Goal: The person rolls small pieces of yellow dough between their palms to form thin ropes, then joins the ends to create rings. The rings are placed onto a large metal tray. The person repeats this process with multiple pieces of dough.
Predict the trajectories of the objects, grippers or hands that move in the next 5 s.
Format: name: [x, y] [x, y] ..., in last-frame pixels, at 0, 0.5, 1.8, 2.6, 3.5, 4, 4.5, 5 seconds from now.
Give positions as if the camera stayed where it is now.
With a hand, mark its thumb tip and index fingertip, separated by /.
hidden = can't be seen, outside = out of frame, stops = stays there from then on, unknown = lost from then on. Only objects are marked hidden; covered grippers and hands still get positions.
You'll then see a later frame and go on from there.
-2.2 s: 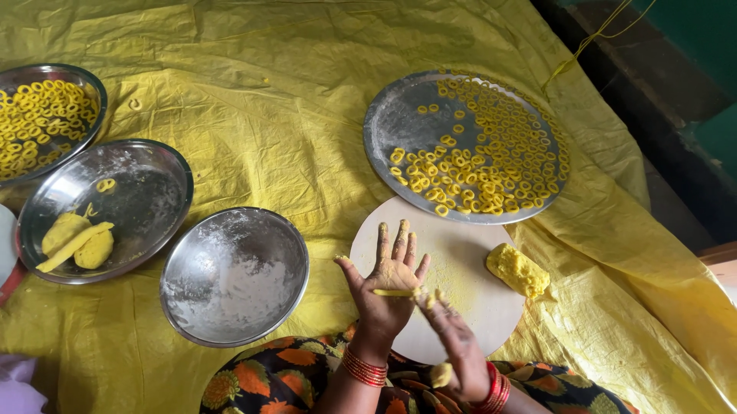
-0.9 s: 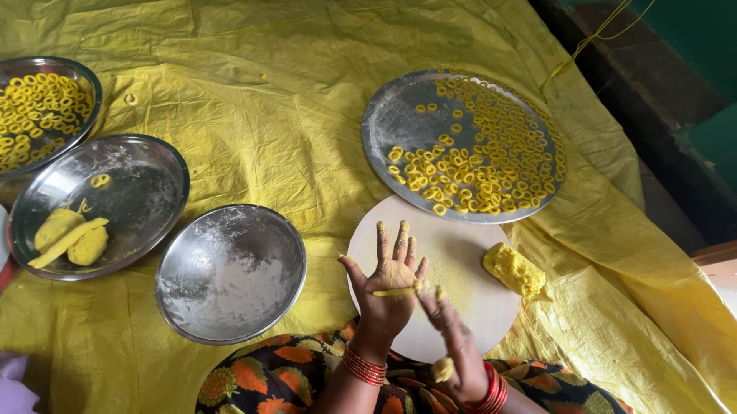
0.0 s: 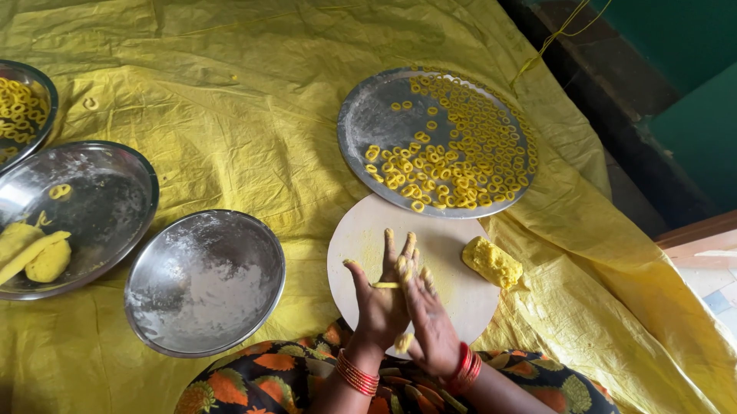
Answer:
small strand of yellow dough: [389, 285] [374, 287] [378, 295] [367, 296] [378, 294] [388, 287] [383, 285] [374, 287]
left hand: [343, 263]/[392, 229] [314, 255]/[359, 212] [323, 261]/[371, 220] [316, 257]/[366, 212] [329, 258]/[375, 213] [344, 259]/[390, 224] [350, 262]/[393, 226] [335, 262]/[386, 228]
right hand: [405, 340]/[411, 274] [437, 325]/[441, 265] [394, 354]/[408, 285] [402, 360]/[408, 291] [393, 373]/[394, 297] [407, 326]/[411, 268] [398, 332]/[401, 271] [390, 337]/[391, 280]

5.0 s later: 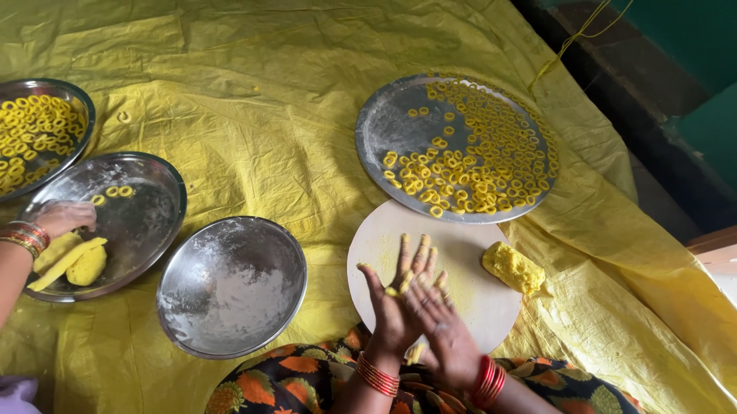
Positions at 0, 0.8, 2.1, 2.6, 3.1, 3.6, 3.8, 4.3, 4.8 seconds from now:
small strand of yellow dough: [396, 292] [408, 286] [445, 268] [449, 272] [448, 278] [445, 279] [447, 282] [445, 287] [439, 283]
left hand: [357, 268]/[407, 234] [354, 262]/[410, 230] [429, 268]/[432, 259] [433, 268]/[429, 260] [438, 270]/[439, 267] [441, 276]/[444, 274] [442, 278]/[446, 276] [442, 281]/[445, 284] [436, 276]/[439, 276]
right hand: [413, 343]/[413, 285] [428, 320]/[433, 267] [478, 269]/[469, 255] [472, 271]/[465, 257] [465, 273]/[464, 262] [452, 284]/[453, 273] [453, 285]/[455, 266] [452, 287]/[452, 275] [457, 285]/[456, 266]

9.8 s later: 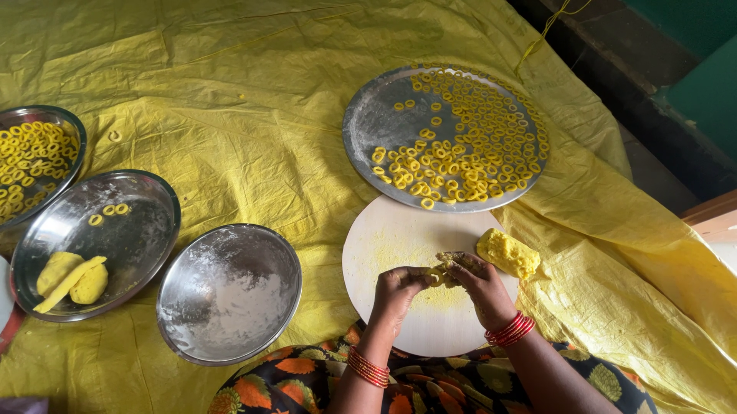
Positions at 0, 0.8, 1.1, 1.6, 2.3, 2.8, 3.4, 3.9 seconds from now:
small strand of yellow dough: [434, 277] [435, 275] [433, 274] [438, 271] [451, 259] [442, 227] [414, 179] hidden
left hand: [432, 280]/[432, 276] [425, 274]/[427, 274] [425, 274]/[425, 270] [428, 274]/[428, 268] [374, 279]/[357, 241] [302, 236]/[303, 223] [317, 230]/[319, 219] [318, 231]/[320, 222]
right hand: [452, 267]/[444, 258] [452, 265]/[444, 258] [452, 266]/[445, 255] [448, 268]/[435, 266] [466, 258]/[452, 256] [442, 230]/[442, 221] [404, 191]/[398, 182] [410, 211]/[401, 193]

